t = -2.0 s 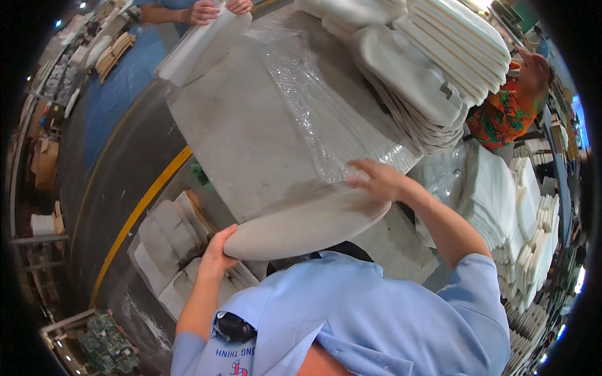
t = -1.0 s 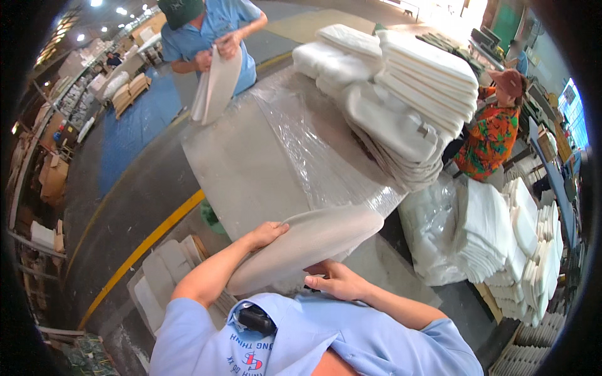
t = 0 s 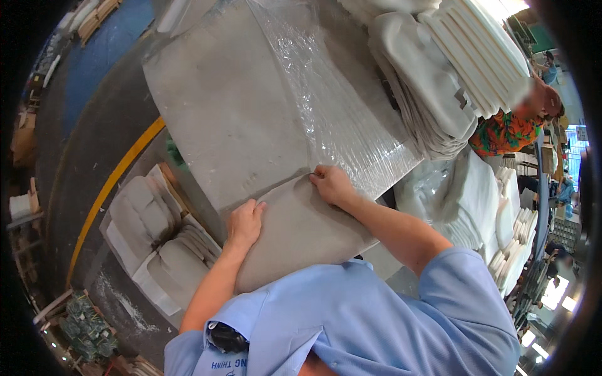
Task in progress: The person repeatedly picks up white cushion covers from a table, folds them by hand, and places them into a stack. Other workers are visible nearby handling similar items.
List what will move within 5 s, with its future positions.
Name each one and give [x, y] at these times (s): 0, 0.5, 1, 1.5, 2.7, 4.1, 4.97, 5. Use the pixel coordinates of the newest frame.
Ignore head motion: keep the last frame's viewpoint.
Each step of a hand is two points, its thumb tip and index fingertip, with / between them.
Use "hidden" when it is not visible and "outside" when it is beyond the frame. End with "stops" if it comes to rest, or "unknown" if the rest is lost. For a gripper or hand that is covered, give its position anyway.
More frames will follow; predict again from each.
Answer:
light grey covered seat cushion: [303, 230] [297, 228] [295, 230] [299, 234] [295, 223] [296, 180] [267, 190] [268, 188]
left hand: [264, 202]/[254, 212] [257, 207]/[245, 214] [247, 210]/[240, 216] [209, 253]/[226, 247] [201, 244]/[224, 233] [263, 88]/[269, 69] [254, 94]/[266, 75] [256, 93]/[268, 75]
right hand: [311, 176]/[314, 175] [314, 178]/[317, 176] [315, 178]/[316, 173] [379, 192]/[358, 200] [370, 180]/[358, 181] [297, 142]/[307, 124] [262, 111]/[267, 126] [260, 107]/[268, 125]

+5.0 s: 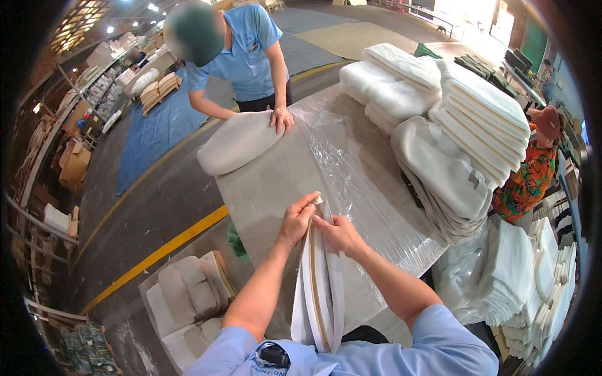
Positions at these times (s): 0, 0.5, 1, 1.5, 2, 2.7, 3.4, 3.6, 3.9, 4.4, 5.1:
light grey covered seat cushion: [318, 280] [322, 281] [322, 278] [315, 278] [304, 277] [420, 236] [401, 229] [401, 234] [405, 235] [411, 231] [416, 228]
left hand: [311, 208]/[319, 193] [311, 209]/[319, 211] [312, 211]/[319, 211] [308, 212]/[311, 208] [292, 285]/[305, 287] [320, 237]/[342, 226] [341, 161]/[357, 163] [360, 169]/[373, 170] [388, 224]/[406, 223] [410, 227]/[396, 205] [387, 160]/[383, 163]
right hand: [314, 219]/[319, 233] [317, 237]/[336, 246] [330, 189]/[320, 195] [308, 201]/[307, 206] [312, 193]/[310, 200] [498, 239]/[494, 233] [438, 275]/[441, 259] [427, 281]/[434, 259] [427, 257]/[436, 240] [423, 228]/[421, 218] [403, 164]/[395, 157]

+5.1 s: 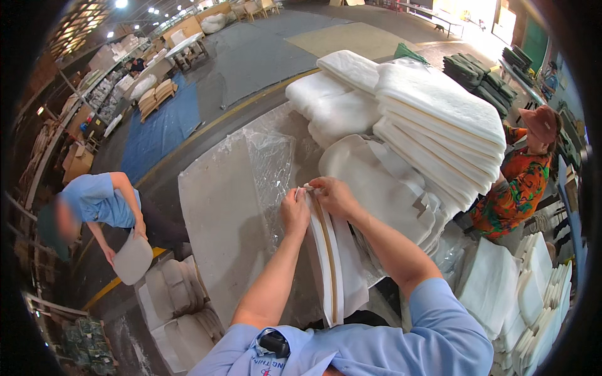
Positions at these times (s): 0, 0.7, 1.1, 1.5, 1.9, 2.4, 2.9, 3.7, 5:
light grey covered seat cushion: [331, 258] [327, 253] [330, 254] [321, 250] [317, 243] [318, 237] [318, 231] [327, 241] [323, 244]
left hand: [302, 188]/[302, 190] [282, 184]/[295, 185] [298, 184]/[313, 180] [286, 190]/[297, 175] [285, 185]/[296, 179] [287, 169]/[304, 170] [292, 166]/[304, 165] [310, 168]/[321, 179] [289, 165]/[299, 164]
right hand: [317, 193]/[310, 185] [318, 168]/[312, 172] [315, 161]/[302, 168] [305, 172]/[287, 171] [296, 170]/[287, 166] [299, 156]/[289, 161] [301, 163]/[296, 157] [310, 192]/[305, 187] [313, 155]/[294, 160]

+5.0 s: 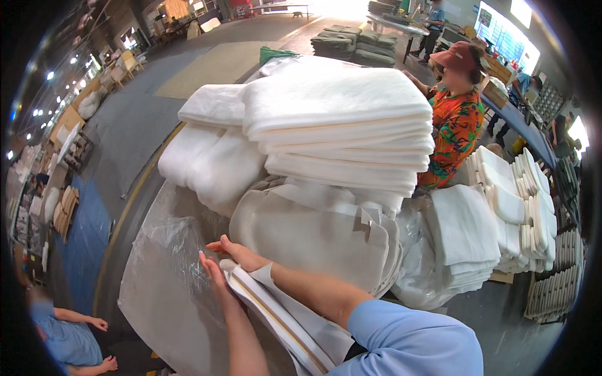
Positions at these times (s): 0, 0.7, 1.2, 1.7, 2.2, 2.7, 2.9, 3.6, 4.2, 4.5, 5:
light grey covered seat cushion: [287, 318] [284, 327] [285, 333] [262, 348] [266, 365] [255, 349] [269, 335] [272, 332] stops
left hand: [202, 262]/[213, 249] [210, 285]/[215, 283] [195, 292]/[195, 284] [156, 337]/[153, 328] outside outside outside/[289, 369] [233, 305]/[214, 288] [228, 263]/[226, 261] [227, 273]/[226, 273] [224, 276]/[224, 277]
right hand: [220, 236]/[206, 246] [220, 260]/[218, 286] [271, 313]/[263, 331] [306, 333]/[297, 346] [300, 299]/[287, 297] [219, 263]/[217, 266] [226, 271]/[224, 268] [256, 309]/[257, 274] [240, 271]/[240, 266] [243, 288]/[239, 283] [223, 258]/[219, 263]

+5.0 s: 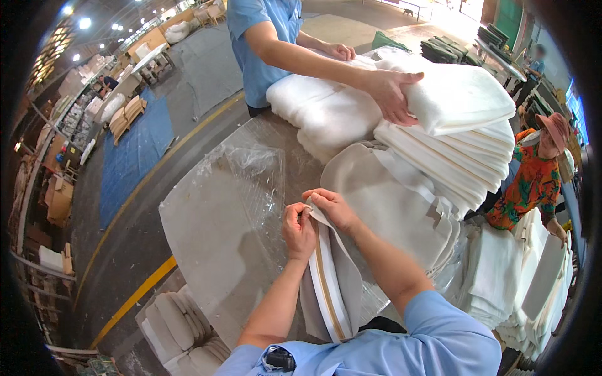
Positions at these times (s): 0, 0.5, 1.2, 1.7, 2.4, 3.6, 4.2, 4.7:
light grey covered seat cushion: [326, 277] [321, 268] [316, 280] [312, 285] [311, 277] [311, 275] [295, 288] [312, 299]
left hand: [307, 209]/[306, 210] [294, 178]/[300, 178] [290, 188]/[293, 184] [284, 223]/[296, 210] [302, 212]/[285, 202] [295, 300]/[266, 275] [270, 330]/[240, 303] [290, 352]/[283, 332]
right hand: [312, 193]/[303, 198] [318, 170]/[301, 177] [288, 190]/[291, 175] [285, 202]/[285, 198] [304, 192]/[289, 207] [318, 172]/[291, 200] [333, 211]/[317, 228] [352, 221]/[334, 234]

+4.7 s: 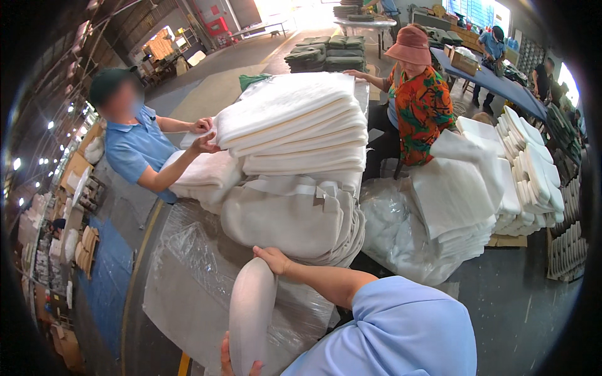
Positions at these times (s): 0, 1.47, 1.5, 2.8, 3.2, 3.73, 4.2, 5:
light grey covered seat cushion: [252, 315] [233, 346] [234, 346] [306, 340] [309, 339] [305, 337] [220, 313] [299, 339]
left hand: [260, 362]/[233, 344] [233, 372]/[199, 355] outside/[199, 361] [282, 337]/[275, 338] [279, 333]/[275, 339] [279, 338]/[278, 340] [209, 329]/[216, 324] [273, 343]/[272, 348]
right hand: [252, 245]/[253, 262] [247, 297]/[249, 296] [252, 293]/[256, 294] [296, 304]/[299, 303] [294, 303]/[299, 303] [312, 309]/[325, 294] [236, 342]/[230, 298] [311, 345]/[283, 346]

